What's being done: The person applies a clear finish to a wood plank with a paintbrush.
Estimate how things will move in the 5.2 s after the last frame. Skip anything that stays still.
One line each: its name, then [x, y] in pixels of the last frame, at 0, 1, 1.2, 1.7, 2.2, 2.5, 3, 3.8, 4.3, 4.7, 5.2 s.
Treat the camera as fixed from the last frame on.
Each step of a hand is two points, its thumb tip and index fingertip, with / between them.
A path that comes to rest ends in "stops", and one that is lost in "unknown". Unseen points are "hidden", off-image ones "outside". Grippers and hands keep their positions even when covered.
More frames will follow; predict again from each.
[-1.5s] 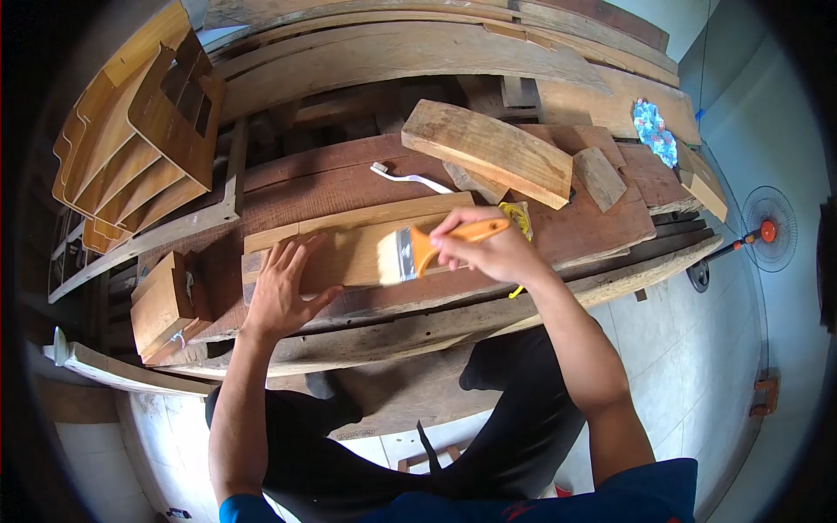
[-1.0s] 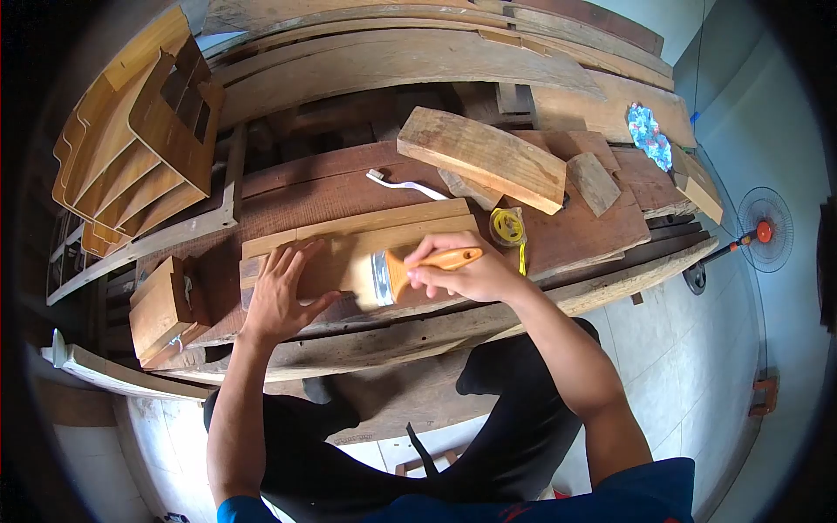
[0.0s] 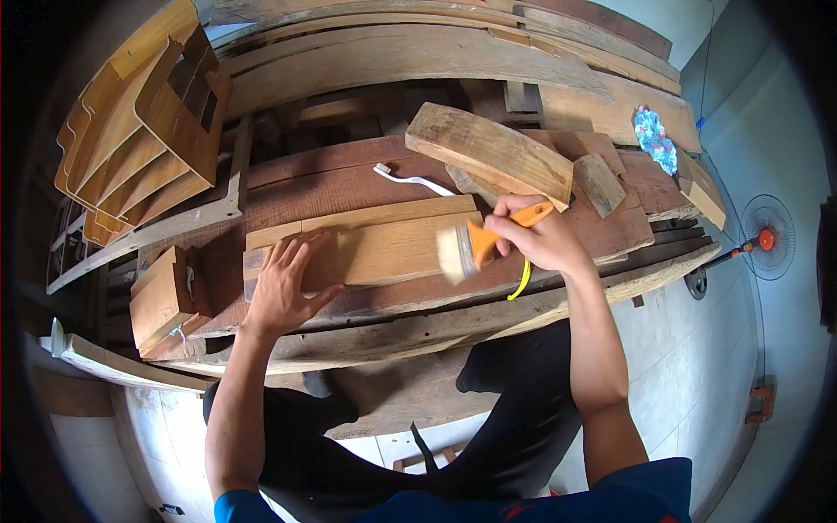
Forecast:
orange-handled paintbrush: [487, 238] [519, 230] [517, 244] [507, 235] [473, 250] [412, 259] [379, 245] [241, 265] [326, 242] [307, 269] [250, 254]
left hand: [340, 289]/[321, 233] [338, 288]/[321, 234] [339, 288]/[322, 233] [338, 289]/[321, 235] [339, 289]/[319, 234] [355, 296]/[330, 234] [408, 265]/[390, 241] [245, 269]/[245, 252] [341, 250]/[344, 236] [318, 273]/[325, 257] [254, 240]/[257, 224]
right hand: [490, 213]/[496, 225] [519, 203]/[529, 217] [510, 216]/[522, 227] [504, 210]/[516, 224] [472, 226]/[476, 241] [412, 248]/[414, 255] [421, 251]/[425, 189] [440, 220]/[450, 193] [442, 237]/[452, 214] [445, 243]/[454, 220] [440, 247]/[449, 226]

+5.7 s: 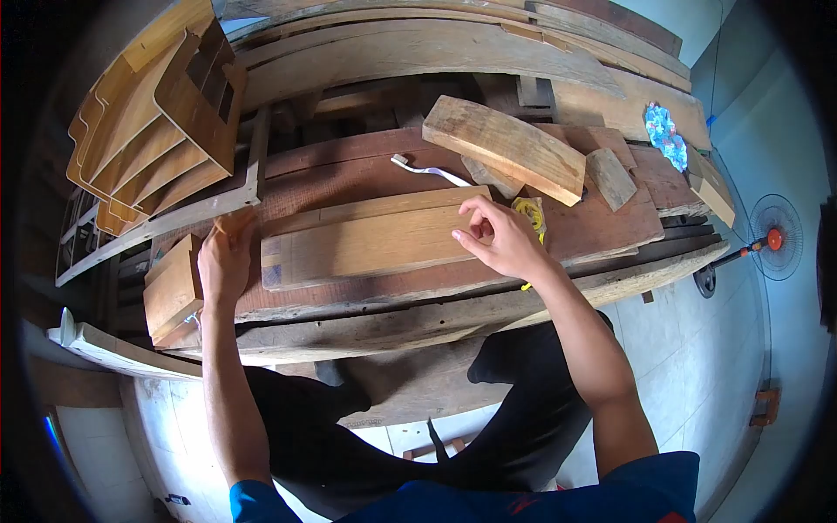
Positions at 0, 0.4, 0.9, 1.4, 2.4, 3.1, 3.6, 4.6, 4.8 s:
orange-handled paintbrush: [233, 225] [277, 246] [274, 264] [289, 251] [277, 242] [255, 246] [268, 246] [305, 255] [275, 241]
left hand: [253, 227]/[252, 217] [299, 256]/[307, 246] [287, 276]/[294, 261] [300, 258]/[306, 245] [282, 258]/[283, 246] [268, 255]/[271, 247] [278, 256]/[278, 244] [318, 264]/[319, 246] [291, 248]/[293, 236]
right hand: [457, 235]/[464, 216] [456, 237]/[465, 218] [452, 238]/[460, 219] [451, 239]/[460, 222] [451, 243]/[467, 234] stops

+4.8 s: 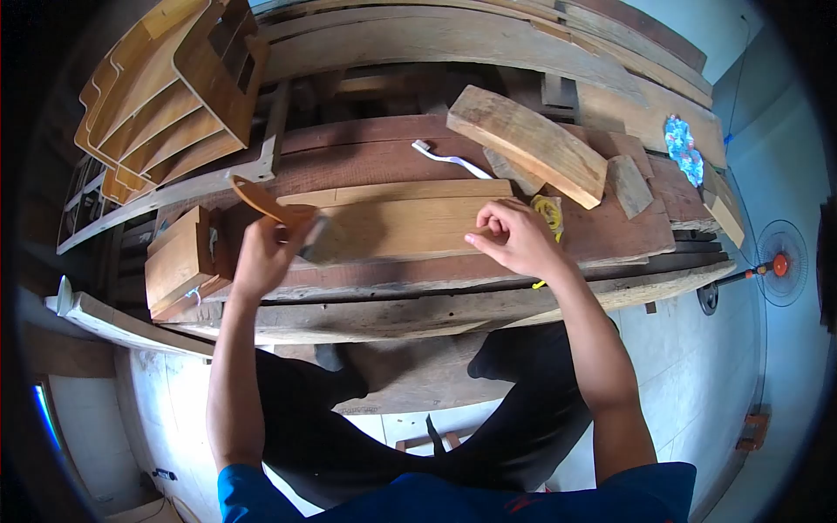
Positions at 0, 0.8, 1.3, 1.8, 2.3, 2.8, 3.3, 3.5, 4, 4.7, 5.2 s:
orange-handled paintbrush: [288, 218] [272, 203] [324, 221] [362, 238] [347, 240] [289, 200] [330, 214] [290, 197] [295, 202] [311, 211] [366, 248]
left hand: [304, 227]/[307, 215] [286, 213]/[289, 201] [343, 237]/[343, 225] [375, 260]/[379, 243] [361, 242]/[368, 225] [309, 208]/[310, 192] [342, 229]/[340, 219] [300, 202]/[301, 186] [311, 213]/[311, 197] [332, 223]/[331, 209] [381, 263]/[387, 243]

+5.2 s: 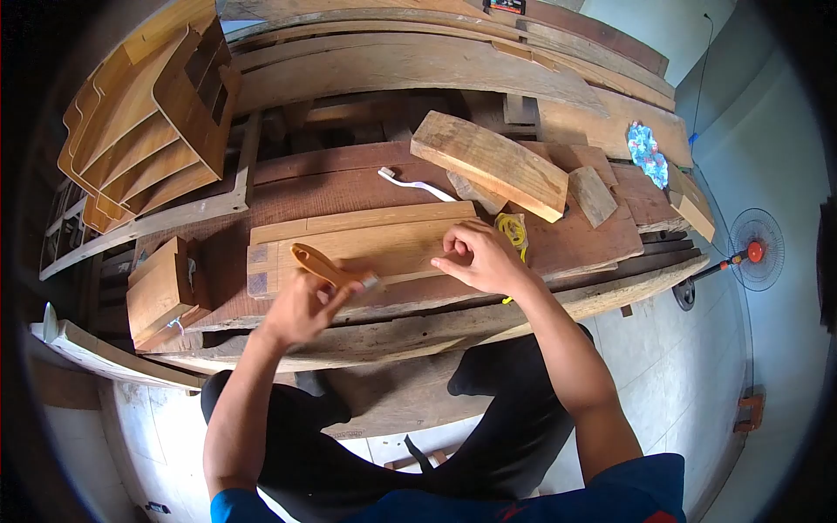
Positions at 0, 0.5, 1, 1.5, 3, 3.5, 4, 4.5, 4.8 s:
orange-handled paintbrush: [337, 275] [313, 273] [316, 280] [298, 259] [390, 244] [401, 243] [418, 225] [437, 228] [453, 213]
left hand: [352, 288]/[358, 269] [315, 271]/[331, 252] [321, 270]/[329, 254] [305, 245]/[313, 229] [343, 295]/[329, 229] [343, 287]/[327, 224] stops
right hand: [436, 263]/[456, 251] [436, 262]/[455, 251] [436, 263]/[455, 252] [436, 262]/[456, 253] [389, 232]/[395, 238] [395, 234]/[399, 236] [414, 218]/[419, 220] [428, 220]/[433, 225] [445, 206]/[451, 210]

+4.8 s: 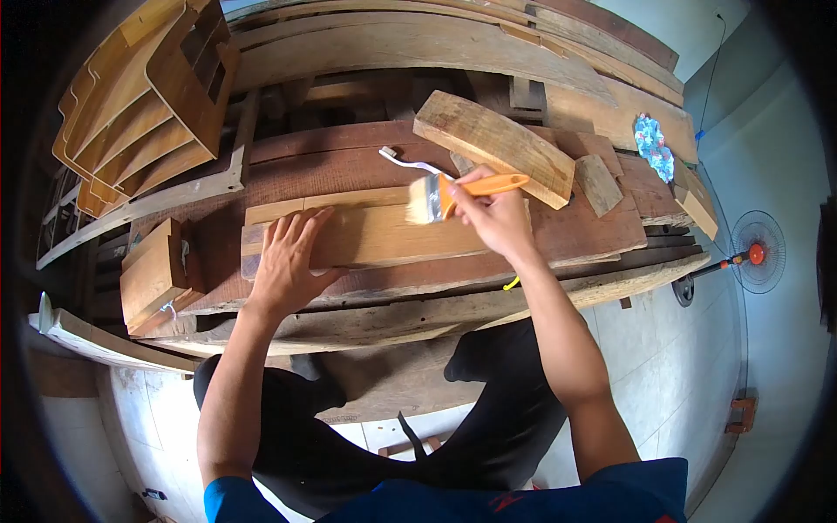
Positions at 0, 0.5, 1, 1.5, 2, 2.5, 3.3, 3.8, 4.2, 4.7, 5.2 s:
orange-handled paintbrush: [456, 195] [476, 196] [501, 194] [532, 187] [444, 149] [314, 170] [347, 165] [267, 183] [480, 168] [253, 193] [280, 200]
left hand: [336, 271]/[327, 206] [336, 272]/[325, 207] [335, 273]/[327, 206] [341, 272]/[327, 206] [241, 211]/[240, 213] [233, 216]/[240, 213] [230, 204]/[232, 208] [231, 200]/[221, 202] [240, 210]/[239, 211] [217, 190]/[231, 197] [218, 192]/[234, 206]
right hand: [448, 188]/[454, 192] [463, 194]/[470, 193] [490, 196]/[495, 200] [512, 191]/[521, 194] [432, 162]/[452, 165] [299, 174]/[314, 176] [328, 177]/[343, 185] [253, 184]/[269, 192] [469, 160]/[486, 171] [243, 196]/[257, 194] [266, 209]/[277, 211]

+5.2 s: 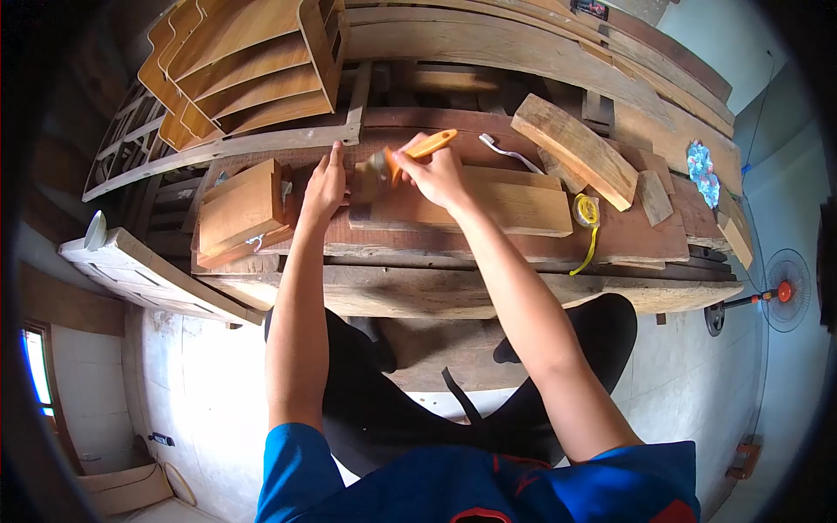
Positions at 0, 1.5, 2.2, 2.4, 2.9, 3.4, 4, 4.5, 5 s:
orange-handled paintbrush: [402, 158] [467, 191] [426, 174] [551, 185] [576, 193] [593, 206] [555, 192] [517, 198] [432, 174]
left hand: [336, 142]/[339, 160] [359, 170]/[352, 174] [358, 165]/[345, 175] [356, 170]/[344, 178] [360, 183]/[349, 175] [362, 183]/[350, 171] [359, 177]/[349, 172] [368, 180]/[361, 179] [356, 179]/[355, 174]
right hand: [387, 163]/[396, 167] [455, 181]/[459, 187] [417, 172]/[426, 180] [542, 178]/[548, 186] [566, 190]/[569, 195] [590, 194]/[595, 201] [550, 190]/[550, 197] [512, 198]/[511, 197] [423, 173]/[427, 176]

